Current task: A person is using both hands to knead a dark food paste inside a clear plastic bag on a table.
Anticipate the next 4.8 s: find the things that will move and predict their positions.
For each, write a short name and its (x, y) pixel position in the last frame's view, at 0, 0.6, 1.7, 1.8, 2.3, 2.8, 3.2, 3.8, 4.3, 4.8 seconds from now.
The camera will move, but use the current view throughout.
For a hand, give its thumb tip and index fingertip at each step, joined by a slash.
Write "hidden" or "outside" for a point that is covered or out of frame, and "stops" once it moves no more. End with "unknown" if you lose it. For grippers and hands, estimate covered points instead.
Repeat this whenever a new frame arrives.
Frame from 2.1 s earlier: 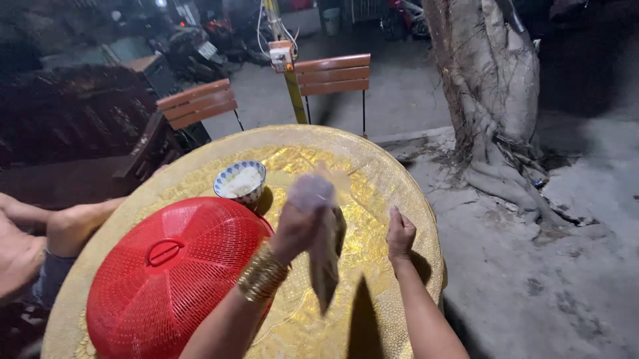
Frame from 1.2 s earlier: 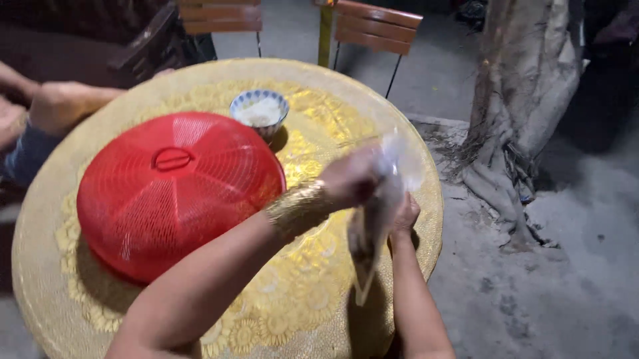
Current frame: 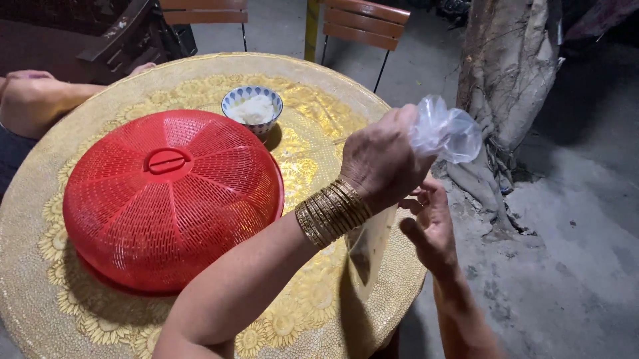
clear plastic bag of dark food paste: (369, 234) (386, 209) (378, 257) (395, 240) (389, 216) (430, 160) (352, 264) (382, 250) (398, 209) (343, 254)
left hand: (438, 144)/(414, 136) (422, 111)/(415, 83) (379, 226)/(377, 235) (417, 186)/(417, 184) (410, 170)/(408, 151) (407, 5)/(442, 7) (375, 211)/(370, 223) (385, 212)/(379, 228) (453, 94)/(457, 68) (360, 211)/(362, 199)
right hand: (399, 222)/(411, 181) (402, 251)/(401, 228) (407, 273)/(417, 259) (432, 279)/(441, 266) (417, 276)/(422, 263) (429, 280)/(428, 272) (431, 294)/(427, 289) (414, 289)/(412, 282) (418, 297)/(415, 290) (400, 305)/(398, 295)

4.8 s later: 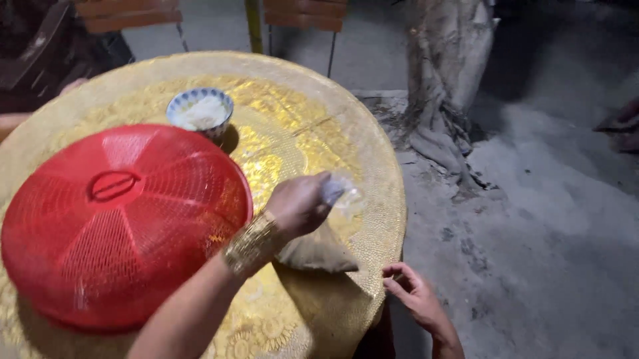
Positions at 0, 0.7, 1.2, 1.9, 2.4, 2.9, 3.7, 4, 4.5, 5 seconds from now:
clear plastic bag of dark food paste: (319, 244) (320, 227) (340, 242) (341, 211) (351, 212) (327, 235) (319, 223) (318, 218) (331, 220) (330, 210)
left hand: (329, 199)/(329, 186) (273, 177)/(275, 181) (303, 191)/(299, 191) (287, 177)/(293, 174) (298, 189)/(289, 173) (314, 200)/(297, 175) (281, 177)/(294, 178) (284, 186)/(295, 190) (298, 190)/(306, 185) (322, 202)/(324, 190)
right hand: (385, 280)/(381, 272) (379, 224)/(381, 223) (364, 220)/(362, 217) (390, 186)/(389, 184) (409, 174)/(408, 168) (360, 244)/(355, 217) (283, 271)/(275, 263) (339, 238)/(329, 222) (356, 177)/(341, 163) (377, 172)/(357, 161)

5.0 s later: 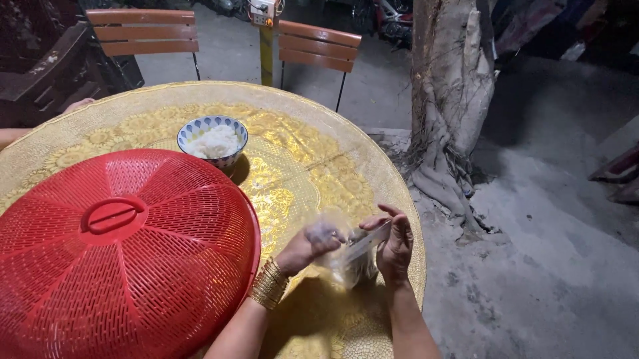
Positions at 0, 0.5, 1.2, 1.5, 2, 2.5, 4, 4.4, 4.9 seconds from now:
left hand: (344, 249)/(346, 235) (335, 238)/(342, 225) (320, 221)/(323, 220) (320, 219)/(332, 221) (324, 223)/(331, 223) (342, 226)/(347, 226) (315, 215)/(321, 218) (305, 216)/(320, 224) (301, 216)/(312, 222)
right hand: (404, 220)/(381, 207) (397, 221)/(361, 223) (373, 235)/(357, 224) (375, 228)/(359, 228) (356, 248)/(347, 241) (346, 250)/(351, 242) (376, 218)/(352, 212) (353, 264)/(357, 260) (360, 247)/(362, 231)

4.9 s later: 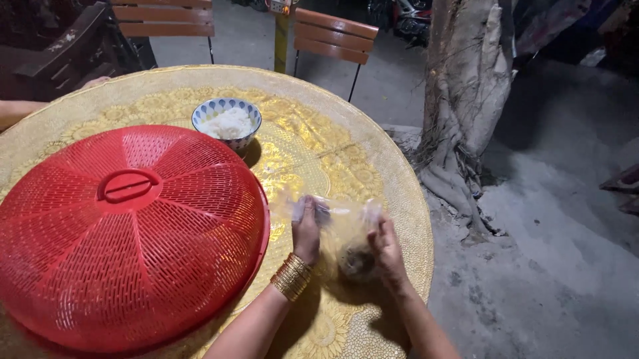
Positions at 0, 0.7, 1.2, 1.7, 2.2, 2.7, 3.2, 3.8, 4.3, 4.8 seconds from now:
clear plastic bag of dark food paste: (351, 251) (336, 227) (368, 244) (367, 207) (378, 218) (392, 216) (385, 216) (365, 224) (347, 233) (356, 226)
left hand: (308, 201)/(318, 207) (361, 230)/(348, 202) (361, 259)/(361, 226) (310, 185)/(317, 176) (400, 230)/(392, 206) (418, 246)/(437, 238) (405, 250)/(419, 225) (384, 266)/(389, 232) (352, 285)/(368, 271) (316, 255)/(353, 254)
right hand: (366, 234)/(367, 219) (336, 232)/(339, 217) (336, 242)/(342, 214) (381, 195)/(361, 188) (339, 199)/(343, 183) (418, 227)/(386, 181) (402, 232)/(392, 197) (375, 197)/(364, 185) (351, 204)/(345, 197) (347, 250)/(329, 240)

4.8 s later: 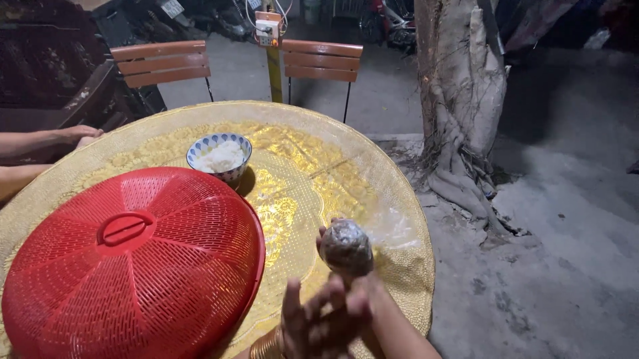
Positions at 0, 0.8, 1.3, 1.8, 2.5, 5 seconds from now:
clear plastic bag of dark food paste: (346, 246) (339, 254) (342, 253) (337, 259) (353, 260) (347, 246)
left hand: (307, 280)/(342, 277) (328, 315)/(338, 273) (359, 342)/(367, 301) (277, 313)/(323, 302) (349, 319)/(345, 242) (347, 263)/(346, 230)
right hand: (339, 271)/(321, 263) (341, 246)/(322, 236) (345, 236)/(332, 229) (348, 234)/(325, 226) (355, 248)/(341, 228) (350, 226)/(330, 222)

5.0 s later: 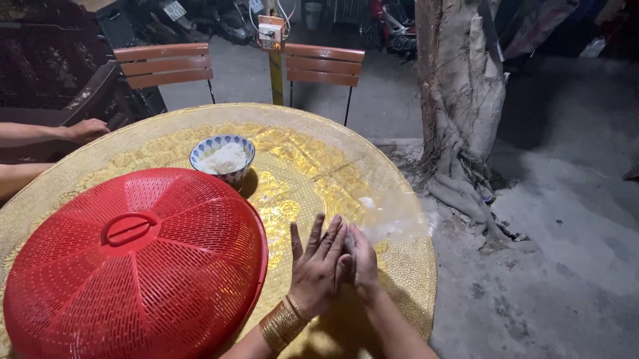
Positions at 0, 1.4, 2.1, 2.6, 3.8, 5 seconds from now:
clear plastic bag of dark food paste: (349, 242) (338, 246) (348, 251) (357, 242) (354, 264) (353, 255)
left hand: (350, 258)/(349, 226) (322, 247)/(315, 211) (347, 321)/(330, 281) (366, 293)/(355, 245) (345, 340)/(332, 278) (351, 323)/(331, 260)
right hand: (352, 223)/(332, 219) (354, 221)/(333, 225) (369, 241)/(355, 224) (352, 234)/(347, 233) (351, 221)/(351, 244) (363, 229)/(358, 228)

